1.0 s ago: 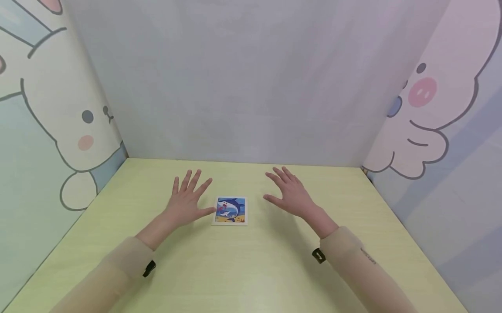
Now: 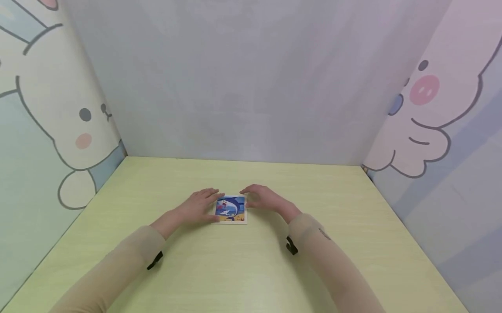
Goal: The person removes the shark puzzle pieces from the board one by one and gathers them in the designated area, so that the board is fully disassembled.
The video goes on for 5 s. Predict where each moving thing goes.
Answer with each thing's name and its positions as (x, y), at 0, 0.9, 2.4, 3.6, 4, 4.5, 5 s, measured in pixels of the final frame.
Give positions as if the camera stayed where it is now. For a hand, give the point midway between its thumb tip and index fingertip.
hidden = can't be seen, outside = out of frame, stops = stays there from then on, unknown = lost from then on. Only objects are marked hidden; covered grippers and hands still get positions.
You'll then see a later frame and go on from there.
light blue corner puzzle piece: (240, 200) (240, 200) (240, 199) (275, 194) (286, 194) stops
left hand: (221, 208) (225, 215) (228, 217) (229, 217) (229, 217) (228, 216) (222, 212)
right hand: (242, 201) (241, 204) (242, 199) (278, 192) (290, 193) (291, 192) (281, 189)

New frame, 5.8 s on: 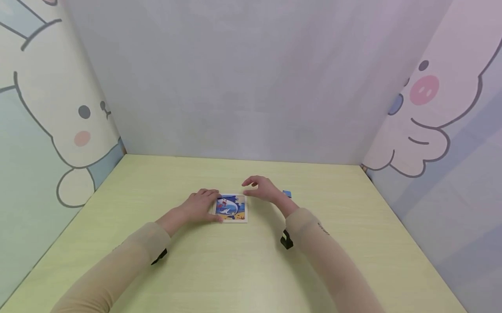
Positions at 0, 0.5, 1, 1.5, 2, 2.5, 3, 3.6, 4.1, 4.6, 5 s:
dark blue edge puzzle piece: (231, 198) (231, 198) (231, 198) (231, 198) (232, 197) (231, 197) (231, 197) (231, 197) (236, 194) (253, 190) (267, 190)
right hand: (243, 191) (237, 199) (236, 202) (235, 201) (235, 199) (234, 198) (234, 198) (235, 197) (240, 194) (257, 190) (272, 190)

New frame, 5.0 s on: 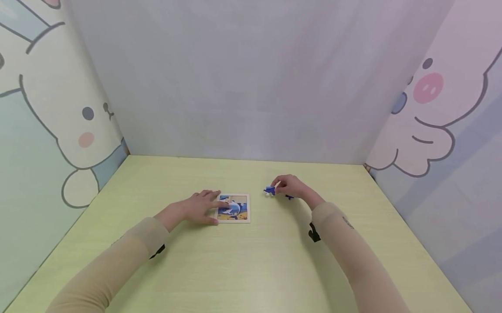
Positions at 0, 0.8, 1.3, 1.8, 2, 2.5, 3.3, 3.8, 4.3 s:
left hand: (223, 217) (223, 214) (220, 206) stops
right hand: (274, 190) (276, 187) (260, 187) (243, 191) (237, 192) (226, 200) stops

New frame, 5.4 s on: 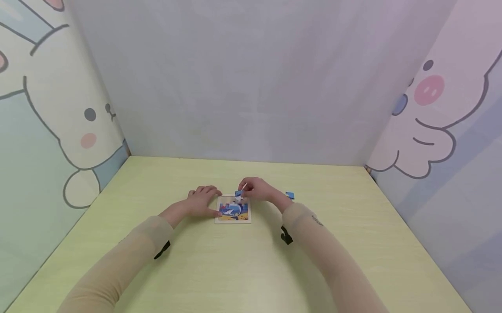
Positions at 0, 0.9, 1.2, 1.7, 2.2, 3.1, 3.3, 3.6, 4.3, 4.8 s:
blue and white corner puzzle piece: (239, 194) (259, 191) (260, 191) (260, 191) (260, 191) hidden hidden hidden hidden hidden
right hand: (239, 194) (261, 190) (262, 191) (259, 189) (250, 197) (244, 213) (244, 213) (243, 213) (244, 207) (244, 206)

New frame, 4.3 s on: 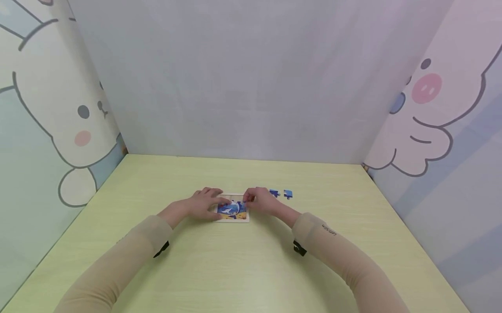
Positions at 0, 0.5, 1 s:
right hand: (243, 206) (244, 204) (253, 200)

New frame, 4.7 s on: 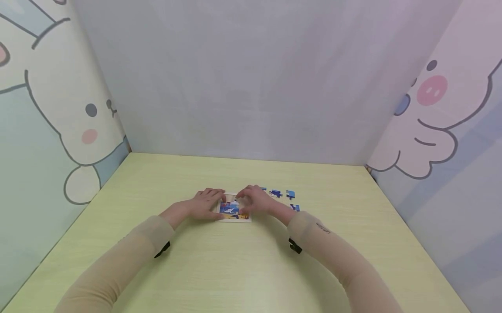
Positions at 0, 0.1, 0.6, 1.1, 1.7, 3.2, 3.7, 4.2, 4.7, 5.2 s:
white and blue center puzzle piece: (235, 207) (235, 207) (235, 207) (236, 206) (235, 205) (257, 197) (274, 202) (278, 207) stops
right hand: (236, 207) (236, 207) (236, 209) (236, 208) (236, 207) (257, 194) (275, 200) (280, 205) (278, 205) (275, 199)

